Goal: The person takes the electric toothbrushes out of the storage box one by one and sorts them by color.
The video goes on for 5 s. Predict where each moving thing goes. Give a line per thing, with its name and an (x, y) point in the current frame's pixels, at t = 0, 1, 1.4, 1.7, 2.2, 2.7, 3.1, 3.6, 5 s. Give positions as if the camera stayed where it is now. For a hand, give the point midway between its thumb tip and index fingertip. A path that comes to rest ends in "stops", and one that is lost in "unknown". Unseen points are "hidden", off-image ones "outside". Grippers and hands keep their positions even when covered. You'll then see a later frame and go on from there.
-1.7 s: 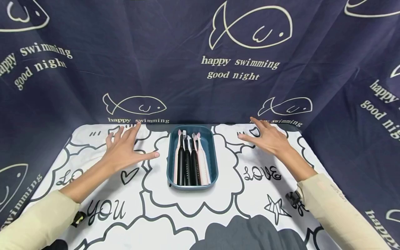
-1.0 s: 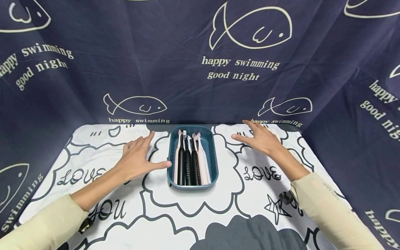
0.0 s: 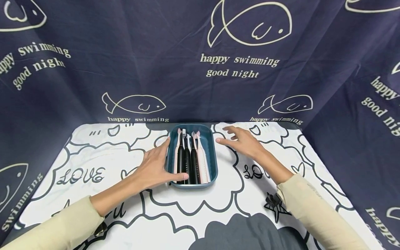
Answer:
pink electric toothbrush: (201, 158) (201, 158) (201, 158) (201, 158) (201, 157) (206, 148) (207, 141) (208, 139) (225, 121)
right hand: (224, 134) (205, 146) (203, 148) (202, 150) (203, 149) (210, 139) (213, 131) (214, 129) (231, 112)

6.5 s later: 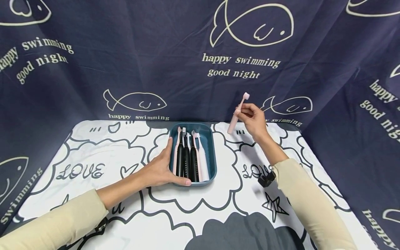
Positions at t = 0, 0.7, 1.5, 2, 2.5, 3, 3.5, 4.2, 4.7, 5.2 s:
right hand: (241, 109) (240, 110) (241, 113) (246, 119) (245, 128) (236, 134) (225, 135) (214, 134) (208, 136) (203, 139)

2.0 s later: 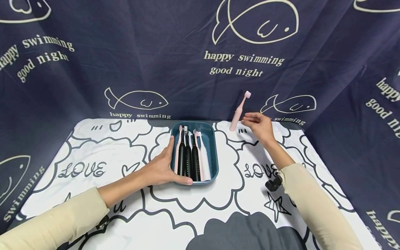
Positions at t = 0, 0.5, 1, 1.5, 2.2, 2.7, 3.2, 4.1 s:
right hand: (248, 118) (247, 127) (238, 133) (227, 134) (216, 133) (210, 135) (205, 138) (201, 144)

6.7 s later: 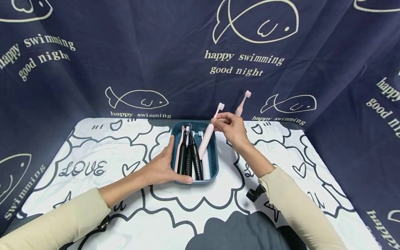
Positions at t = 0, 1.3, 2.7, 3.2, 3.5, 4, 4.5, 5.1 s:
pink electric toothbrush: (209, 133) (231, 119) (253, 114) (249, 113) stops
right hand: (217, 119) (241, 106) (262, 103) (257, 103) (257, 103) (258, 103) (260, 109) (259, 122)

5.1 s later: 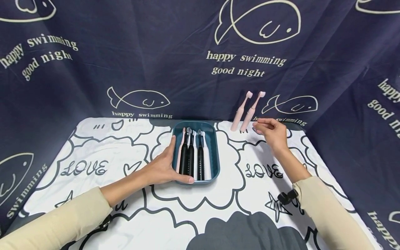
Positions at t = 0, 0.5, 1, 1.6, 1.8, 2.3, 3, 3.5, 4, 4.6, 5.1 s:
pink electric toothbrush: (179, 154) (179, 154) (179, 154) (179, 154) (179, 154) (179, 154) (180, 153) (181, 153) (182, 153) (181, 148) (183, 147)
right hand: (260, 122) (241, 124) (222, 126) (200, 132) (194, 135) (187, 138) (186, 145) (188, 147) (188, 147) (187, 135) (189, 134)

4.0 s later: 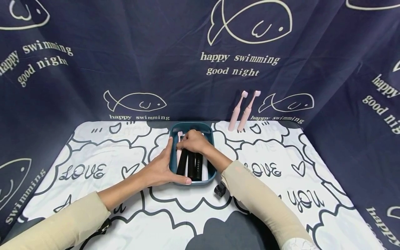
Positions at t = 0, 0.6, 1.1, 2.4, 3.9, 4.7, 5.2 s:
pink electric toothbrush: (179, 154) (178, 149) (179, 148) (199, 141) (240, 122) (245, 120) (244, 119)
right hand: (185, 148) (184, 136) (186, 135) (212, 128) (254, 111) stops

